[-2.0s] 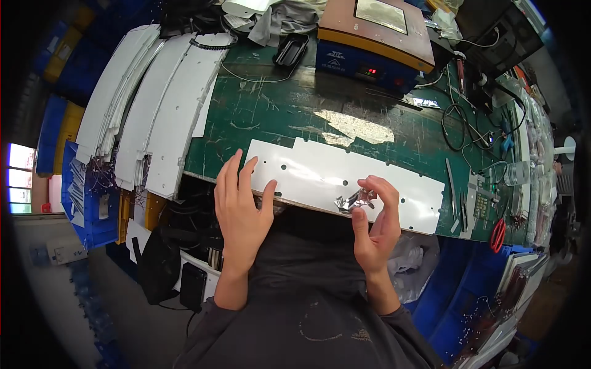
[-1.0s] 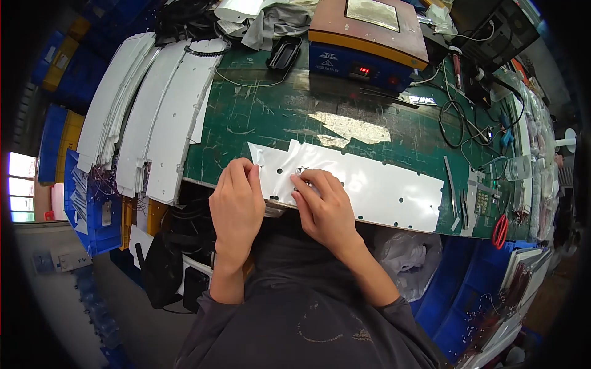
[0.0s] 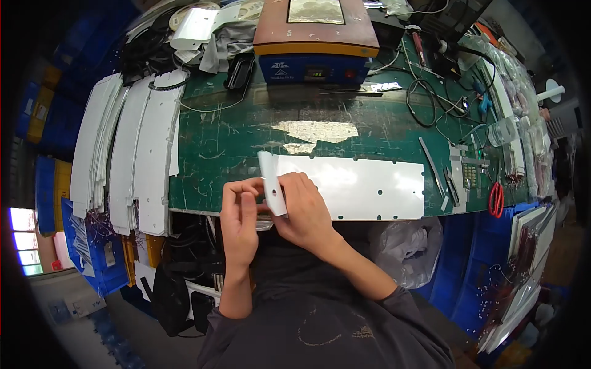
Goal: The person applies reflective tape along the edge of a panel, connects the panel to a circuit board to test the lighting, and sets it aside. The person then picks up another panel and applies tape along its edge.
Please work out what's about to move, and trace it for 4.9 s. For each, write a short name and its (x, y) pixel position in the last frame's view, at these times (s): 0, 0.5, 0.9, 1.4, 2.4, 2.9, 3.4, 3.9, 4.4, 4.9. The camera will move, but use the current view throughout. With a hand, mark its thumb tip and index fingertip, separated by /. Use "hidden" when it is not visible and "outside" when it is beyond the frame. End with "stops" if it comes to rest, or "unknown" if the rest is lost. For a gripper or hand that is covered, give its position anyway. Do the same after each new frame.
white film sheet with holes: (340, 188) (402, 167) (529, 275) (406, 242) (412, 238) (410, 240) (411, 237) (407, 242) stops
left hand: (245, 190)/(254, 192) (289, 192)/(273, 174) (287, 191)/(273, 172) (285, 189)/(273, 172) (282, 189)/(277, 174) (284, 187)/(279, 175) (275, 181)/(273, 171) (210, 212)/(212, 205) (231, 223)/(234, 216) (226, 223)/(230, 221)
right hand: (271, 207)/(277, 184) (416, 173)/(415, 157) (535, 304)/(540, 300) (387, 255)/(387, 254) (393, 238)/(400, 234) (386, 242)/(390, 241) (386, 235)/(390, 231) (418, 225)/(420, 224) (349, 232)/(350, 220) (315, 228)/(303, 212)

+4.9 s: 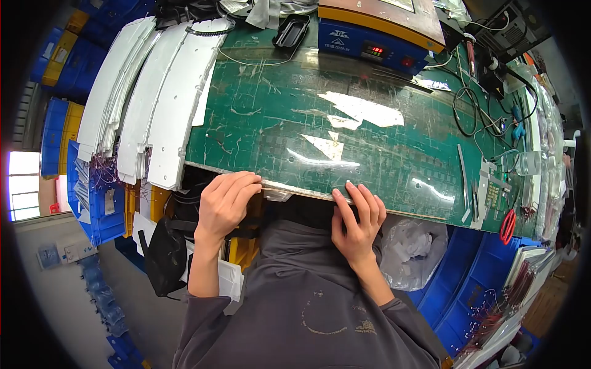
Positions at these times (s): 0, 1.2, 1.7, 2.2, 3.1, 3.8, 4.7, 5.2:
clear acrylic panel: (349, 173) (349, 173) (349, 173) (349, 173) (349, 173) (349, 173) (306, 206) (59, 237)
thin LED strip with wires: (323, 196) (326, 196) (342, 199) (358, 204) (355, 206) (363, 119) (338, 112) (338, 112)
left hand: (248, 188)/(254, 186) (283, 188)/(283, 187) (286, 191)/(286, 185) (346, 205)/(350, 198) (340, 202)/(342, 203) (359, 121)/(361, 115) (151, 191)/(158, 184) (85, 276)/(82, 268)
right hand: (341, 210)/(334, 191) (338, 206)/(333, 185) (352, 211)/(356, 191) (398, 221)/(399, 200) (400, 219)/(403, 201) (423, 221)/(428, 210) (470, 234)/(490, 220) (414, 174)/(415, 164)

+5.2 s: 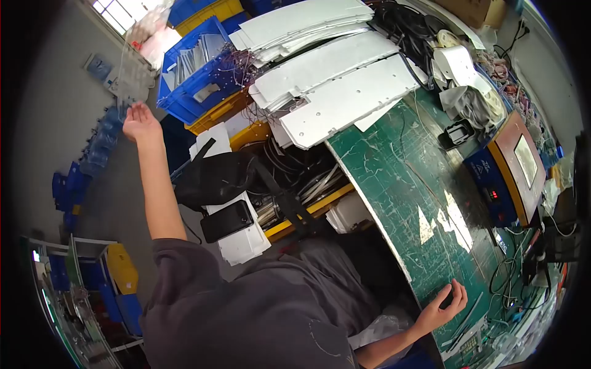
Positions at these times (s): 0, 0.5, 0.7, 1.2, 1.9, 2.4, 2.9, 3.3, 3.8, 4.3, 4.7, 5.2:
clear acrylic panel: (139, 65) (143, 160) (162, 163) hidden hidden hidden hidden hidden hidden hidden hidden hidden
white panel with holes: (353, 97) (353, 97) (353, 97) (353, 97) (353, 97) (360, 95) (360, 93) (364, 93) (359, 86) (356, 82) (344, 61) (287, 25)
left hand: (128, 114)/(132, 106) (134, 165)/(136, 162) (142, 169)/(145, 167) (166, 114)/(158, 108) (307, 148)/(319, 128) (307, 145)/(319, 127) (304, 138)/(317, 124) (303, 133)/(331, 117) (315, 117)/(304, 80) (304, 84)/(321, 85) (315, 61)/(335, 56) (173, 107)/(202, 60)

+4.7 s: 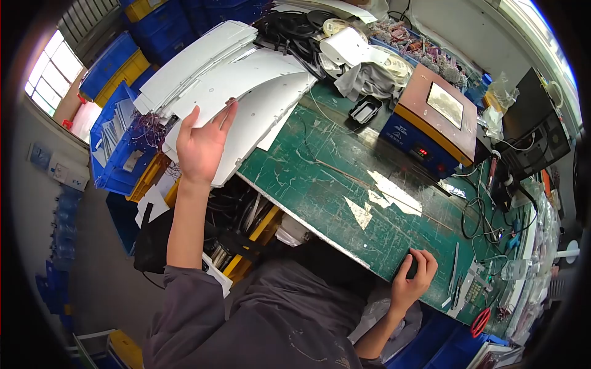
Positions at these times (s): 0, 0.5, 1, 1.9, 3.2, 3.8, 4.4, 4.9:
thin LED strip with wires: (377, 190) (377, 190) (380, 193) (386, 197) (366, 233) (366, 235) stops
white panel with holes: (229, 92) (161, 86) (311, 156) (385, 233) (388, 218) stops
left hand: (193, 109)/(212, 95) (96, 195)/(104, 148) (135, 209)/(161, 168) (322, 165)/(327, 157) (314, 197)/(314, 194) (301, 197)/(304, 193) (305, 209)/(306, 205) (307, 219)/(309, 215)
right hand: (411, 258)/(414, 252) (410, 257)/(414, 251) (459, 272)/(467, 264) (403, 278)/(416, 262) (403, 253)/(401, 241) stops

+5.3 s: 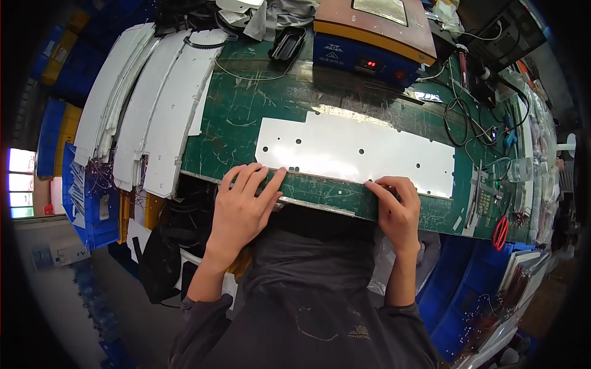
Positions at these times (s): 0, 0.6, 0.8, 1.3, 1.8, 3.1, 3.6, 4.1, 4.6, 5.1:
thin LED strip with wires: (346, 180) (348, 181) (348, 181) (354, 183) (356, 182) (360, 184) (354, 183) stops
left hand: (275, 194)/(283, 169) (287, 206)/(292, 172) (293, 199)/(294, 169) (347, 219)/(352, 194) (370, 221)/(376, 185) (372, 222)/(382, 187) (340, 248)/(349, 241) (267, 181)/(268, 167) (301, 219)/(296, 209) (298, 240)/(291, 235)
right hand: (382, 196)/(371, 182) (381, 196)/(370, 182) (380, 196)/(370, 183) (379, 197)/(371, 183) (421, 199)/(418, 191) (432, 213)/(439, 201) (436, 214)/(442, 198) (401, 235)/(400, 225) (341, 250)/(340, 238) (312, 251)/(315, 250)

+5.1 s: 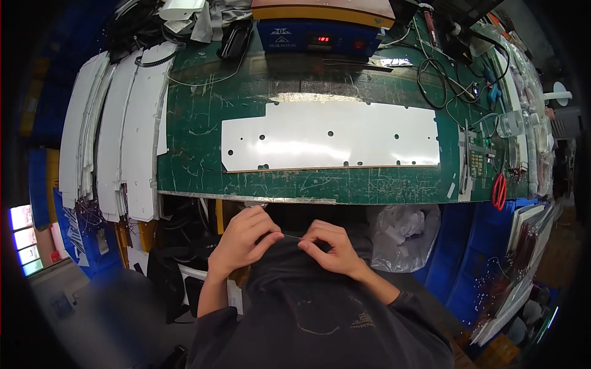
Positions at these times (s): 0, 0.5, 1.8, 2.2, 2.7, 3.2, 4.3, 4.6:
silver reflective tape strip: (292, 237) (332, 255) (343, 164) (344, 163) (325, 161) (324, 163) (378, 167) (389, 168)
metal tweezers: (464, 177) (464, 177) (464, 177) (464, 177) (464, 177) (464, 177) (470, 188) (421, 210)
left hand: (282, 238)/(275, 234) (210, 248)/(194, 244) (240, 154)/(226, 165) (241, 153)/(226, 165) (223, 166)/(223, 160) (218, 171)/(215, 168) (290, 227)/(289, 221) (319, 210)/(317, 207)
right hand: (300, 247)/(303, 245) (472, 239)/(465, 236) (408, 183)/(414, 163) (409, 184)/(415, 162) (409, 183)/(413, 162) (409, 183)/(413, 161) (470, 200)/(472, 199) (424, 210)/(420, 200)

